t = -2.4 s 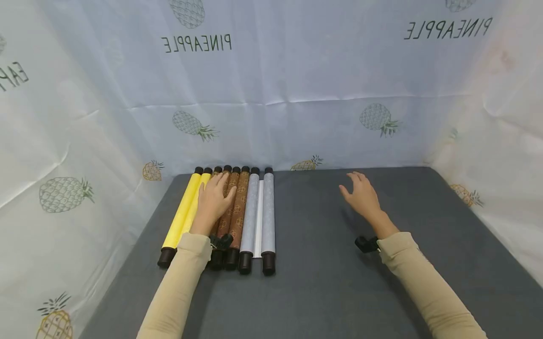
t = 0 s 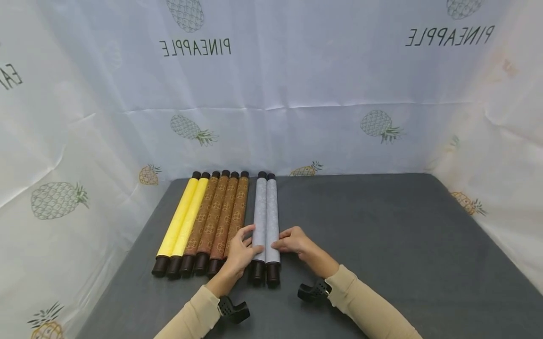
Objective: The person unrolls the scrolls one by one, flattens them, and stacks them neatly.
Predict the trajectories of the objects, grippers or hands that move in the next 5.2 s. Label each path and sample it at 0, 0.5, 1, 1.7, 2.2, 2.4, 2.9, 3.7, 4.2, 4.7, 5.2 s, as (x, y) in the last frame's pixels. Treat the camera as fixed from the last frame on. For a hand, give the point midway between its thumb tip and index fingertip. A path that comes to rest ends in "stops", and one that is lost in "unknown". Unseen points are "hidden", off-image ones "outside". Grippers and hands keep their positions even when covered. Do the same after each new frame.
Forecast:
gray-blue scroll: (266, 222) (289, 221) (311, 221) stops
left hand: (259, 239) (281, 241) (305, 242) (310, 241) (307, 239) (306, 239) (299, 239) (295, 236) (293, 240) (289, 240) (284, 239)
right hand: (274, 245) (299, 247) (324, 246) (329, 240) (330, 238) (331, 238) (335, 235) (337, 234) (341, 240) (346, 238) (349, 237)

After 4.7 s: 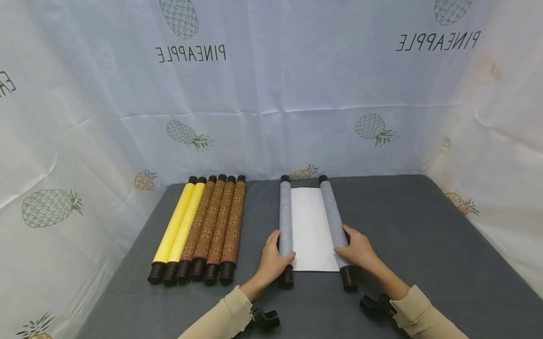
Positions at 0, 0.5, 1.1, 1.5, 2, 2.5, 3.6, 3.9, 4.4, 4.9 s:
left hand: (286, 243) (281, 242) (277, 242) (275, 242) (275, 243) (274, 244) (267, 242) (265, 242) stops
right hand: (342, 240) (345, 239) (350, 238) (351, 239) (349, 239) (354, 243) (363, 241) (366, 240) (369, 240) (373, 240)

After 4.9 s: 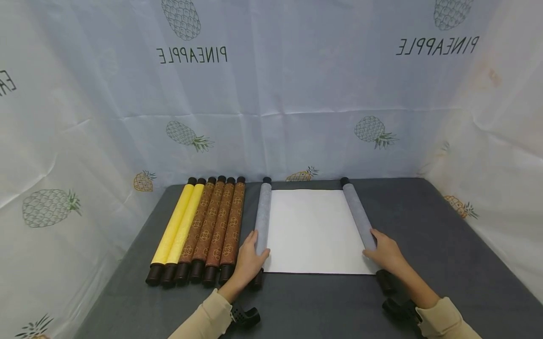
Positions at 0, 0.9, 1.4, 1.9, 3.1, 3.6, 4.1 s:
gray-blue scroll: (312, 230) (323, 230) stops
right hand: (372, 242) (391, 242) (397, 242) (399, 241) (405, 242) (409, 242) (415, 243)

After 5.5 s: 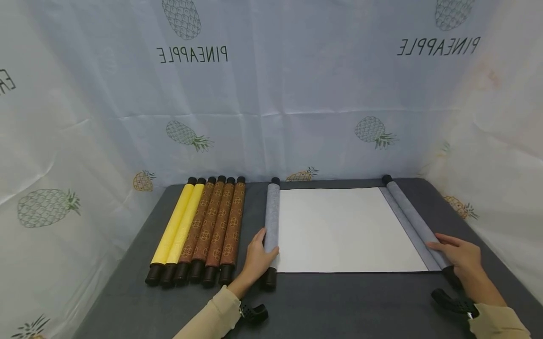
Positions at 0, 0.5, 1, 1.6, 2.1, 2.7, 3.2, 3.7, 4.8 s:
left hand: (270, 241) (266, 240) (261, 240) (258, 244) (254, 243) (250, 240) (251, 243) (252, 244) (220, 232)
right hand: (437, 239) (440, 242) (440, 243) (440, 242) (439, 242) (438, 243) (444, 244) (450, 245) (336, 231)

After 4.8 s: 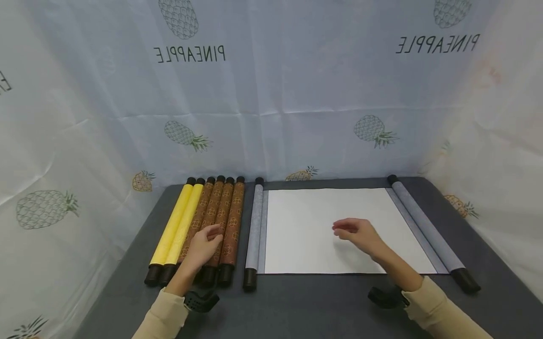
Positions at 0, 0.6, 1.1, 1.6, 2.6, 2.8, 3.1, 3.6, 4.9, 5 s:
brown patterned scroll: (227, 221) (227, 221) (227, 221) (229, 222) (233, 225) (237, 221) (243, 211) (271, 186) (286, 185) (286, 185)
left hand: (218, 233) (217, 235) (220, 236) (220, 236) (230, 240) (229, 235) (236, 227) (266, 203) (275, 198) (274, 198)
right hand: (336, 230) (244, 251) (227, 254) (229, 248) (237, 250) (241, 249) (250, 242) (280, 222) (296, 211) (299, 209)

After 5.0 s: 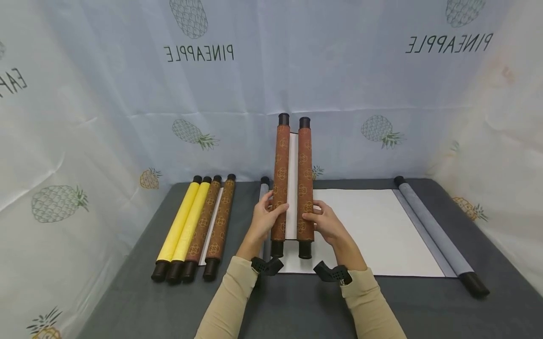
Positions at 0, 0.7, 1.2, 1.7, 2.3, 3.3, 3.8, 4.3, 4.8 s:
left hand: (280, 197) (276, 195) (281, 198) (279, 200) (275, 198) (274, 197) (272, 198) (268, 199) (265, 200)
right hand: (305, 209) (311, 207) (307, 208) (313, 207) (322, 204) (320, 204) (324, 207) (327, 206) (329, 204)

